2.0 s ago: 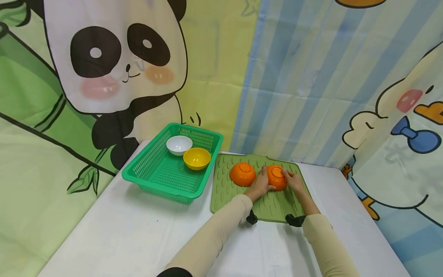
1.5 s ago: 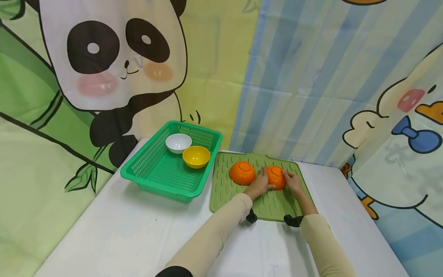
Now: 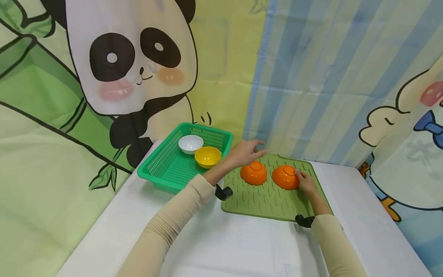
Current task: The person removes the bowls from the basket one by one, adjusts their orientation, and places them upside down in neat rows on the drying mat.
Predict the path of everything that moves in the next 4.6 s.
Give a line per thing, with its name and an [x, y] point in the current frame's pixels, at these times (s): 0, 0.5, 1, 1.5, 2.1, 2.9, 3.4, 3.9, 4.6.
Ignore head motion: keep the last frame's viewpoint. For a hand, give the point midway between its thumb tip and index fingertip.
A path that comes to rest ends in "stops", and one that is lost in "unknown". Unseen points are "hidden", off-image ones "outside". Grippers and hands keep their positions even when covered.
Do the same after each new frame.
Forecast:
yellow bowl: [208, 157] [208, 157] [208, 157] [207, 157] [206, 156] [211, 145] [240, 156] [261, 168] [263, 168]
left hand: [265, 149] [200, 148] [202, 159] [197, 158] [197, 154] [200, 141] [227, 150] [248, 162] [250, 160]

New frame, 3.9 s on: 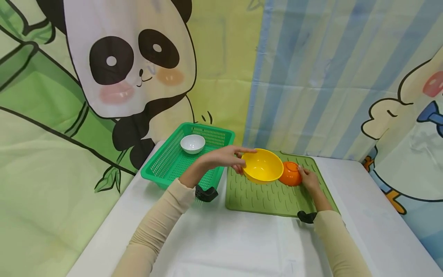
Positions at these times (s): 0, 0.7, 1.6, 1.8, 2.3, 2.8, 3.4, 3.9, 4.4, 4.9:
yellow bowl: [262, 165] [265, 165] [263, 162] [263, 163] [263, 162] [267, 159] [272, 153] [270, 152] [265, 163] [264, 172]
left hand: [249, 159] [251, 158] [250, 154] [251, 154] [251, 153] [255, 150] [249, 138] [247, 144] [252, 160] [255, 166]
right hand: [300, 167] [301, 168] [278, 178] [270, 176] [271, 170] [275, 167] [281, 158] [280, 154] [276, 159] [271, 166]

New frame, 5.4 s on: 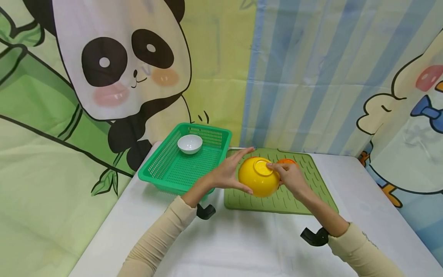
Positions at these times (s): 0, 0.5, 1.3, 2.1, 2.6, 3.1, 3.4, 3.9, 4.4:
yellow bowl: [259, 177] [258, 178] [258, 180] [258, 187] [258, 189] [256, 193] stops
left hand: [253, 171] [253, 174] [253, 177] [254, 185] [254, 188] [251, 192] stops
right hand: [266, 169] [265, 171] [266, 170] [266, 179] [263, 181] [260, 185] stops

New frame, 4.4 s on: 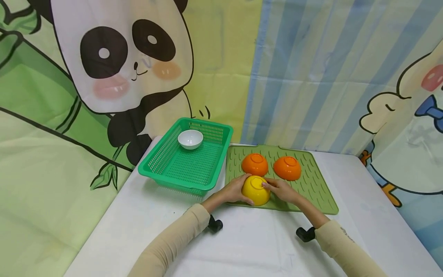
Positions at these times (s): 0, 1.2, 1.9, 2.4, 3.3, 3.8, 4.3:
left hand: [252, 190] [257, 190] [209, 123] [185, 136] [185, 140] [183, 142] [181, 141]

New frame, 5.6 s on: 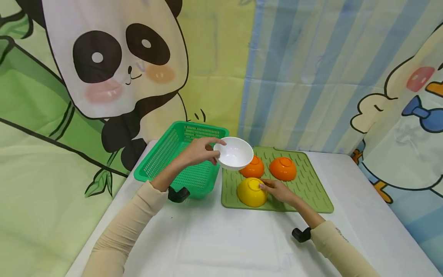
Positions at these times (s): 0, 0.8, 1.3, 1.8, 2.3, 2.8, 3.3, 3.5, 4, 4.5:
white bowl: [233, 153] [251, 173] [250, 171] [252, 171] [252, 172] [253, 172] [257, 169] [258, 169] [261, 167] [261, 166]
left hand: [221, 150] [237, 168] [237, 166] [238, 166] [238, 167] [240, 165] [240, 157] [238, 154] [238, 165] [239, 174]
right hand: [258, 183] [261, 184] [282, 160] [264, 186] [259, 183] [261, 181] [265, 176] [267, 173] [269, 170] [271, 168]

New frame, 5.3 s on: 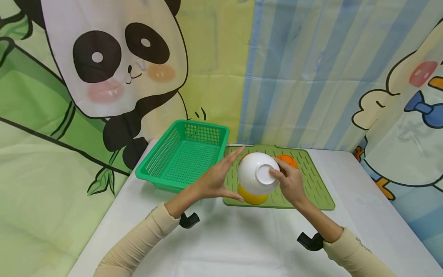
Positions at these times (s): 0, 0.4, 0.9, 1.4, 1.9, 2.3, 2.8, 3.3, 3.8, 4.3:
white bowl: [259, 173] [258, 181] [256, 188] [256, 192] [259, 193] [268, 191] [293, 186] [300, 183] [296, 188] hidden
left hand: [241, 177] [243, 179] [247, 185] [248, 191] [251, 194] [262, 192] [289, 186] [298, 183] [293, 190] unknown
right hand: [269, 165] [265, 168] [261, 175] [260, 178] [261, 179] [271, 174] [294, 169] [302, 167] [298, 175] unknown

